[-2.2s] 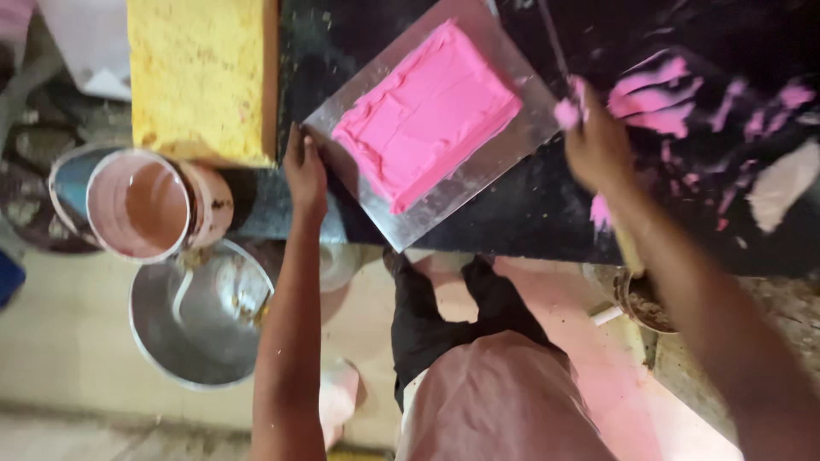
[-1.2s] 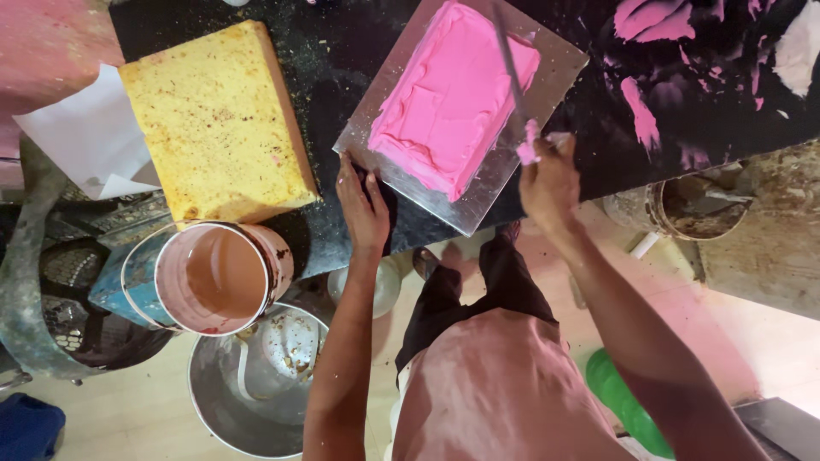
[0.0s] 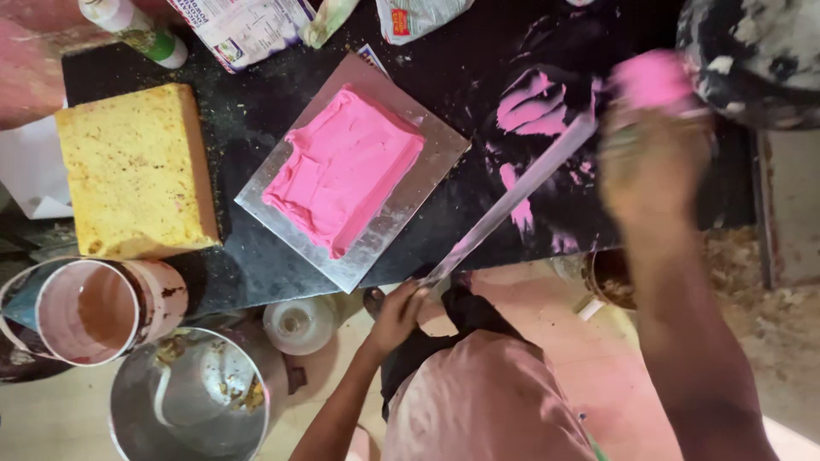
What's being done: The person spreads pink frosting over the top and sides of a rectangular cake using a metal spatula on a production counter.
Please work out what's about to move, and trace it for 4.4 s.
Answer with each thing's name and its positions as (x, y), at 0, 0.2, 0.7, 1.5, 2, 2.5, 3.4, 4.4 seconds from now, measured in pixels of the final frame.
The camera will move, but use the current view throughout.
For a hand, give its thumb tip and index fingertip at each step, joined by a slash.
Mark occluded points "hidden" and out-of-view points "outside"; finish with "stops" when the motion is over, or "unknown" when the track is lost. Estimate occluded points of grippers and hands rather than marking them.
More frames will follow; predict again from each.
long metal spatula with wooden handle: (493, 220) (456, 220) (512, 177) (471, 207) (437, 192) (406, 197) (450, 177) (486, 183)
pink frosted cake on silver board: (345, 172) (345, 172) (345, 172) (341, 189) (341, 158) stops
left hand: (419, 294)/(418, 294) (406, 301)/(408, 305) (313, 245)/(307, 240) (290, 285)/(306, 269) (306, 271)/(301, 246) (304, 279)/(298, 252) (404, 280)/(409, 297) (240, 171)/(239, 165)
right hand: (650, 92)/(659, 71) (708, 100)/(734, 76) (470, 224)/(473, 212) (452, 232)/(465, 215) (449, 241)/(449, 218) (422, 249)/(423, 226) (445, 206)/(446, 192) (460, 211)/(460, 206)

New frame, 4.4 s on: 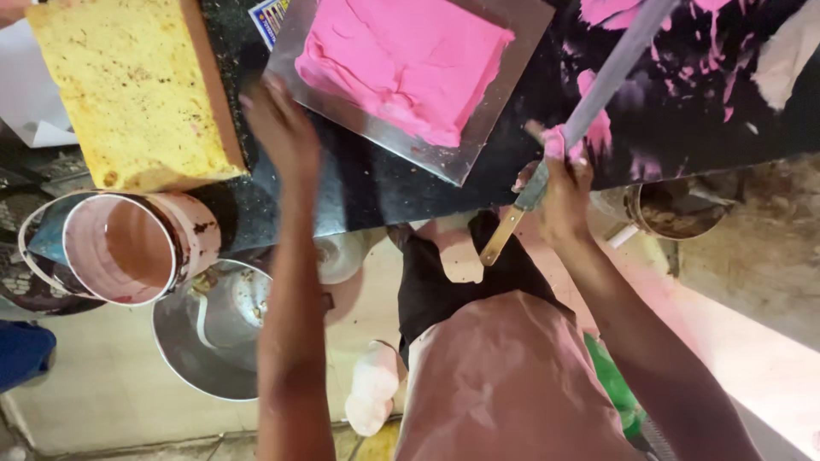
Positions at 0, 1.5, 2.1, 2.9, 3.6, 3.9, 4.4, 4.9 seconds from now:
long metal spatula with wooden handle: (587, 113) (482, 121) (450, 134) (519, 100) (546, 124) (524, 88) (474, 42) (445, 61)
left hand: (284, 91)/(279, 84) (348, 216)/(339, 184) (339, 210)/(325, 177) (470, 239)/(477, 234) (476, 230)/(481, 238) (538, 186)/(554, 203) (342, 187)/(312, 167) (338, 186)/(317, 166)
right hand: (550, 147)/(546, 140) (488, 181)/(490, 149) (451, 195)/(454, 167) (493, 162)/(502, 156) (717, 89)/(752, 50) (553, 123)/(534, 97) (490, 80)/(486, 62) (469, 106)/(468, 89)

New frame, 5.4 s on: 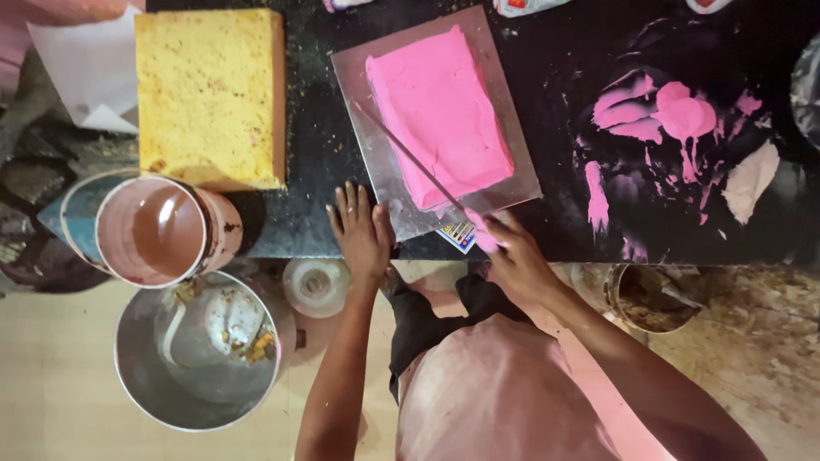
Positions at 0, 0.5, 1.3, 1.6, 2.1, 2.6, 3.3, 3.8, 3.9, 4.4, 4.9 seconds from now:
long metal spatula with wooden handle: (451, 200) (611, 161) (606, 129) (654, 126) (584, 175) (572, 155) (504, 156) (485, 139) (483, 130) (482, 131) (484, 155)
pink frosted cake on silver board: (438, 118) (438, 118) (438, 118) (438, 118) (433, 117) (398, 136) (457, 140) stops
left hand: (377, 209)/(359, 186) (515, 262)/(519, 255) (534, 242)/(528, 234) (473, 219)/(467, 208) (324, 40)/(321, 18) (303, 83)/(301, 68) (300, 126)/(282, 94) (355, 106)/(352, 107) (355, 102)/(351, 101) (357, 99)/(353, 100) (355, 125)/(351, 126)
right hand: (483, 243)/(474, 218) (601, 176)/(612, 162) (605, 194)/(600, 172) (590, 202)/(591, 182) (555, 235)/(557, 215) (542, 211)/(531, 207) (576, 216)/(568, 183) (585, 185)/(574, 165) (583, 176)/(573, 154) (584, 182)/(571, 164) (580, 201)/(565, 183)

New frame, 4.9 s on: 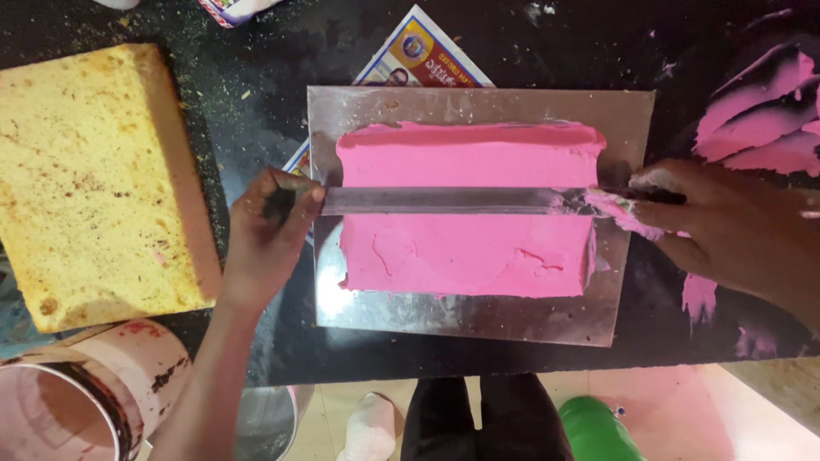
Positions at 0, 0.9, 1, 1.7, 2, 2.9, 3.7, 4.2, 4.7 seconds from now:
long metal spatula with wooden handle: (512, 201) (503, 301) (508, 317) (811, 241) (637, 262) (561, 208) (525, 132) (510, 195) (497, 262)
left hand: (315, 194)/(311, 193) (316, 297)/(314, 298) (278, 308)/(291, 288) (579, 383)/(568, 373) (489, 376)/(480, 362) (265, 298)/(315, 238) (320, 135)/(296, 157) (321, 186)/(301, 203) (320, 261)/(307, 271)
right hand: (656, 239)/(631, 211) (636, 335)/(599, 302) (647, 345)/(605, 302) (704, 316)/(726, 298) outside (658, 263)/(655, 240) (655, 131)/(630, 116) (633, 217)/(624, 203) (619, 292)/(589, 263)

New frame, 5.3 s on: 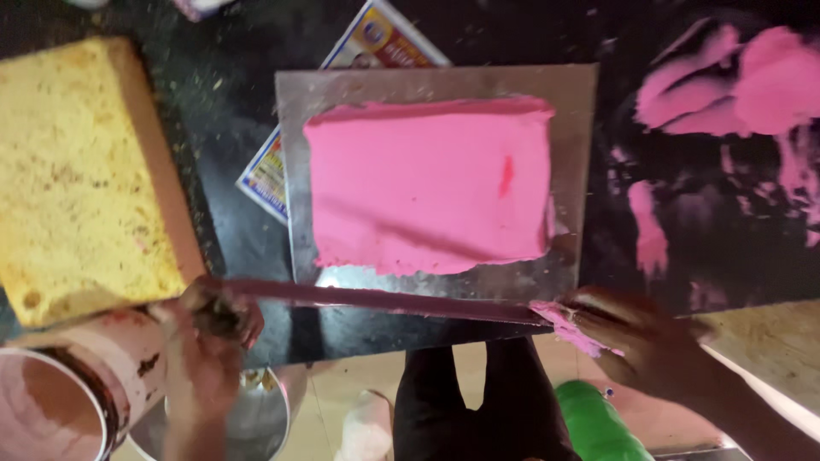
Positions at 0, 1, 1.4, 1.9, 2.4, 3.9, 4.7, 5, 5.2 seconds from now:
long metal spatula with wooden handle: (455, 309) (564, 312) (566, 174) (656, 237) (589, 209) (624, 291) (469, 261) (589, 152) (579, 84)
pink frosted cake on silver board: (429, 186) (429, 186) (429, 186) (415, 186) (425, 165) (449, 211) stops
left hand: (195, 302)/(241, 313) (466, 404)/(459, 398) (556, 335)/(552, 340) (344, 313)/(315, 298) (339, 296)/(300, 260) (454, 382)/(459, 345) (427, 366)/(420, 347) (564, 299)/(560, 281) (564, 306)/(538, 267)
right hand: (583, 345)/(550, 314) outside (678, 271)/(664, 223) (639, 287)/(649, 237) (597, 267)/(590, 243) (613, 356)/(611, 310) outside (580, 281)/(640, 216) (621, 163)/(589, 98)

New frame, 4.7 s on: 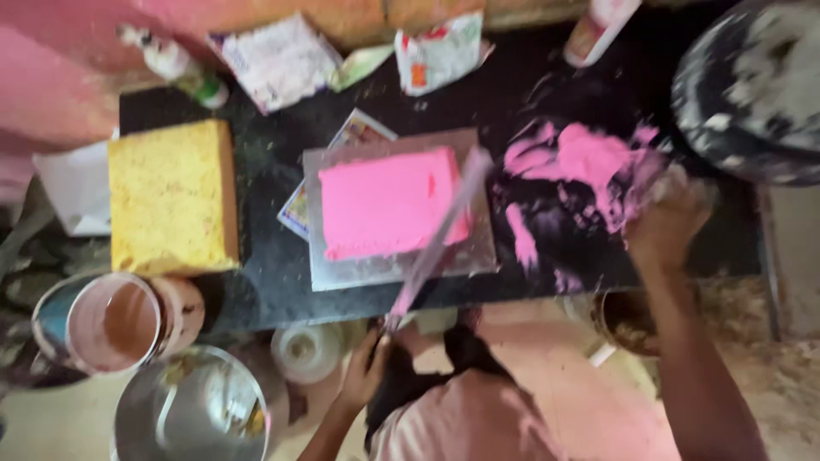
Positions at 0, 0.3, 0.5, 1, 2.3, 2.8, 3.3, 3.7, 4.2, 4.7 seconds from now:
long metal spatula with wooden handle: (425, 262) (473, 160) (466, 123) (448, 95) (420, 191) (431, 208) (479, 217) (520, 186) (472, 265) (484, 157)
pink frosted cake on silver board: (392, 204) (392, 204) (392, 204) (377, 186) (360, 185) stops
left hand: (385, 343)/(383, 331) (479, 273)/(477, 262) (474, 273)/(460, 249) (313, 256)/(326, 244) (316, 269)/(284, 242) (316, 268)/(281, 242) (315, 266)/(277, 240) (463, 313)/(463, 285) (386, 335)/(387, 327) (436, 287)/(431, 283)
right hand: (674, 175)/(689, 160) (470, 240)/(487, 185) (498, 170)/(475, 132) (460, 110)/(457, 104) (421, 196)/(409, 180) (444, 228)/(428, 211) (510, 261)/(499, 247) (502, 228)/(494, 216) (682, 130)/(697, 112) (458, 237)/(481, 186)

